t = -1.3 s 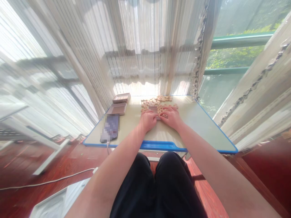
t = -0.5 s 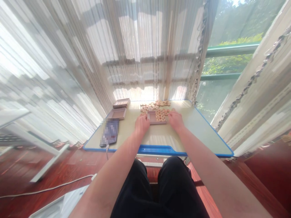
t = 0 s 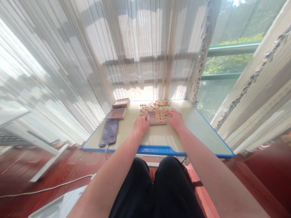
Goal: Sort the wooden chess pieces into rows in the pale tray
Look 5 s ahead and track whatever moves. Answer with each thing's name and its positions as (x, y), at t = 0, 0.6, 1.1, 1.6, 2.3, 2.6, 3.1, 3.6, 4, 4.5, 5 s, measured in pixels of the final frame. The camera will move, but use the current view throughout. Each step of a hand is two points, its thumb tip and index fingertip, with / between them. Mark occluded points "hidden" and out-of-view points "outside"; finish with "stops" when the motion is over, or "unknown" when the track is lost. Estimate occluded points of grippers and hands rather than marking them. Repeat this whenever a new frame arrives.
pale shallow tray: (157, 118) (159, 125) stops
left hand: (146, 119)/(148, 120) (148, 123)/(148, 122) (148, 123)/(148, 121) (148, 124)/(148, 121) (148, 123)/(148, 119) (148, 123)/(148, 120) (149, 124)/(150, 121) (147, 121)/(149, 119) (143, 106)/(145, 103) (144, 108)/(146, 105) unknown
right hand: (171, 116)/(167, 113) (166, 116)/(164, 116) (165, 118)/(164, 118) (166, 118)/(164, 118) (167, 118)/(164, 118) (167, 118)/(164, 118) (167, 113)/(165, 115) (171, 114)/(169, 112) (169, 111)/(170, 108) (162, 101)/(162, 99) (159, 106)/(157, 105)

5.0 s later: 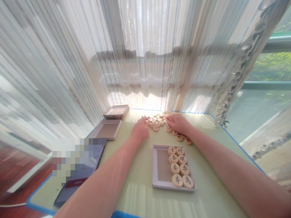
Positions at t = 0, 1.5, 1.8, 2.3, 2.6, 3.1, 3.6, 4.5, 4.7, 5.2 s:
round wooden chess piece with red character: hidden (168, 125) (165, 128) (164, 142) stops
right hand: (168, 121)/(165, 119) (164, 127)/(164, 127) (161, 130)/(161, 130) (158, 126)/(159, 128) (163, 123)/(161, 117) (160, 122)/(158, 120) (161, 124)/(159, 124) (171, 119)/(167, 113) (167, 120)/(164, 116) (170, 122)/(169, 121)

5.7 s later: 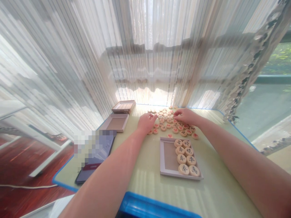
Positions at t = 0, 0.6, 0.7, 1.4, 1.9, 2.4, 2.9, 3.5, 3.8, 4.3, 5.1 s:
round wooden chess piece with red character: hidden hidden hidden hidden hidden hidden (184, 118) (169, 117) (172, 129) (169, 133) (168, 134)
left hand: (156, 115)/(154, 118) (156, 116)/(154, 119) (156, 116)/(155, 119) (152, 112)/(151, 114) (148, 112)/(147, 111) (149, 113)/(148, 112) (152, 114)/(151, 114) (166, 121)/(166, 117) (172, 129)/(171, 124) (170, 136)/(173, 132) (162, 138)/(164, 138)
right hand: (174, 118)/(174, 117) (174, 118)/(173, 116) (173, 118)/(173, 117) (170, 116)/(170, 116) (172, 116)/(173, 118) (174, 118)/(173, 115) (183, 120)/(184, 120) (171, 121)/(169, 115) (174, 133)/(171, 127) (172, 136)/(170, 130) (171, 136)/(170, 131)

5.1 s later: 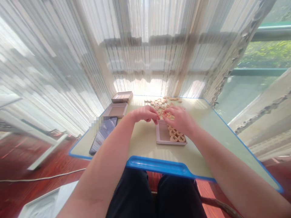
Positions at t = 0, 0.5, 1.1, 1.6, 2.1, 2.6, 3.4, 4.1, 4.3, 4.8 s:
round wooden chess piece with red character: (162, 116) (160, 123) stops
round wooden chess piece with red character: hidden hidden hidden hidden hidden hidden (173, 115) (169, 113) (160, 126) (161, 128)
left hand: (158, 118)/(159, 119) (159, 121)/(158, 122) (159, 121)/(158, 123) (160, 121)/(159, 123) (160, 121)/(158, 122) (159, 121)/(158, 123) (160, 121)/(158, 122) (159, 121)/(157, 122) (156, 115)/(154, 118) (154, 111)/(150, 115)
right hand: (165, 117)/(164, 113) (161, 124)/(159, 124) (160, 123)/(158, 125) (160, 123)/(158, 125) (168, 117)/(168, 120) (166, 117)/(167, 122) (173, 117)/(171, 117) (170, 116)/(169, 114) (163, 128)/(162, 126) (161, 129)/(160, 128)

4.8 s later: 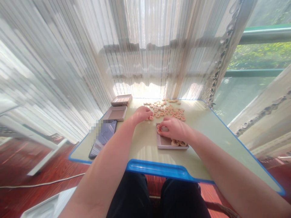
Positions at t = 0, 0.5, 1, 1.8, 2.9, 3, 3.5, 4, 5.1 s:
round wooden chess piece with red character: hidden hidden hidden (175, 115) (162, 113) (162, 114) (162, 112) (162, 117) (162, 115)
left hand: (153, 114)/(149, 118) (147, 109)/(144, 113) (147, 113)/(145, 111) (150, 112)/(150, 111) (161, 115)/(160, 101) (163, 116)/(162, 103) (164, 117)/(166, 105) (163, 117)/(165, 110) (162, 116)/(161, 117)
right hand: (160, 131)/(159, 131) (160, 131)/(159, 132) (165, 124)/(162, 124) (178, 115)/(174, 112) (166, 117)/(162, 113) (166, 116)/(162, 112) (165, 115)/(162, 115) (163, 119)/(162, 117) (164, 118)/(162, 114)

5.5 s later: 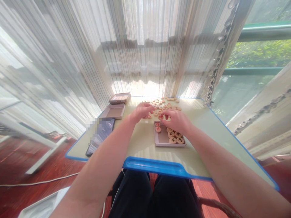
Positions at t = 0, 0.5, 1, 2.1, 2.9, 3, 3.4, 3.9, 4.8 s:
round wooden chess piece with red character: (161, 117) (158, 124) stops
left hand: (157, 109)/(154, 113) (155, 110)/(152, 114) (154, 109)/(151, 113) (148, 113)/(147, 113) (152, 116)/(156, 114) (151, 115)/(155, 113) stops
right hand: (161, 119)/(161, 118) (158, 123)/(160, 124) (158, 123)/(160, 125) (179, 114)/(179, 115) (166, 112)/(162, 109) (166, 112)/(162, 111) (168, 112)/(166, 116) (174, 114)/(169, 114) (172, 115)/(170, 114)

